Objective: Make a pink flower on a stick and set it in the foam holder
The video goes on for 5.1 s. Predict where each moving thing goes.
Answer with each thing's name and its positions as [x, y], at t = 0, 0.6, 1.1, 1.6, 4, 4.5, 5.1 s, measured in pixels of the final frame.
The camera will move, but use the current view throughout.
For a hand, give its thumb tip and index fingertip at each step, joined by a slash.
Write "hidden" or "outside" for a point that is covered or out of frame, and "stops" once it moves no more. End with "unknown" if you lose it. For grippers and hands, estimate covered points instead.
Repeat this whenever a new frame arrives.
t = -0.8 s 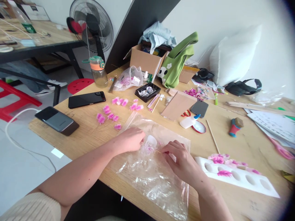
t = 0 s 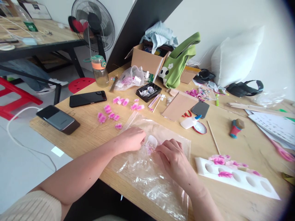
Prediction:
right hand: [160, 150]/[155, 154] [160, 149]/[156, 153] [164, 151]/[159, 155] [168, 153]/[163, 157] unknown

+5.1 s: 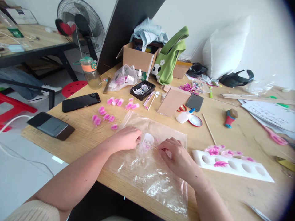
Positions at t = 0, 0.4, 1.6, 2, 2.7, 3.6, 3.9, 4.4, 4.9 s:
right hand: [164, 150]/[159, 154] [162, 151]/[158, 154] [157, 147]/[153, 152] [157, 146]/[153, 151] [160, 146]/[156, 151] [167, 147]/[162, 152] [167, 150]/[164, 154] [166, 151]/[164, 154] [164, 147]/[161, 150]

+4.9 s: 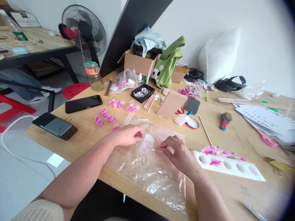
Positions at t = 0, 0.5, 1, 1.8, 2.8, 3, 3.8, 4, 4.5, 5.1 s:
pink petal on a thin wire: [146, 147] [144, 147] [143, 148] [145, 147] [146, 147] [146, 147] [147, 147] [148, 147] [150, 146] [160, 141]
left hand: [138, 139]/[141, 139] [138, 139]/[143, 134] [136, 135]/[141, 135] [136, 139]/[141, 140] [134, 143]/[141, 140] stops
right hand: [164, 147]/[161, 150] [145, 142]/[140, 144] [144, 142]/[139, 144] [144, 140]/[140, 143] [146, 140]/[143, 143] [146, 140]/[144, 143] [149, 140]/[146, 143] [150, 140]/[147, 143] [151, 139]/[150, 142] [169, 135]/[169, 136]

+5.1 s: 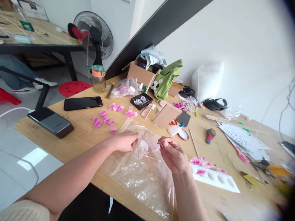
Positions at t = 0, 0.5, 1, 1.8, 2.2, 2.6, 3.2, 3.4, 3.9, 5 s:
pink petal on a thin wire: [156, 148] [157, 147] [160, 146] [158, 142] [157, 140] [155, 140] [155, 131] [158, 133] [158, 133] [154, 136]
left hand: [129, 149]/[136, 146] [134, 149]/[137, 146] [142, 143]/[140, 143] [150, 138]/[145, 140] [155, 142]/[149, 144] [152, 145]/[147, 146] [152, 139]/[147, 139] [153, 142]/[148, 142] [155, 146]/[151, 147] [155, 142]/[151, 144]
right hand: [165, 143]/[164, 144] [167, 143]/[166, 144] [168, 142]/[167, 146] [164, 140]/[163, 140] [160, 147]/[154, 140] [157, 148]/[150, 141] [154, 141]/[151, 143] [153, 141]/[147, 142] [156, 140]/[152, 143] [152, 144]/[150, 150]

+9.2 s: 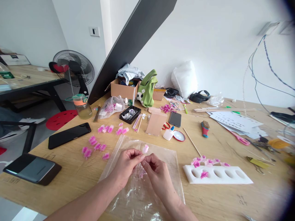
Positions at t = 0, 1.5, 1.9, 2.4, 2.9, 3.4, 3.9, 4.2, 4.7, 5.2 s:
pink petal on a thin wire: [145, 149] [144, 145] [143, 145] [142, 145] [142, 145] [139, 143] [142, 145] stops
wooden toothpick: hidden [151, 173] [151, 173] [151, 172] [150, 168] [152, 157] [149, 149] stops
left hand: [147, 155]/[143, 159] [144, 152]/[141, 154] [143, 152]/[140, 154] [142, 152]/[140, 155] [142, 152]/[140, 154] [142, 149]/[138, 152] [141, 150]/[139, 152] stops
right hand: [142, 159]/[141, 166] [150, 155]/[148, 157] [160, 169]/[156, 172] [162, 172]/[157, 175] [163, 169]/[158, 171] [158, 155]/[158, 159] [157, 153]/[155, 156] [156, 154]/[153, 158] stops

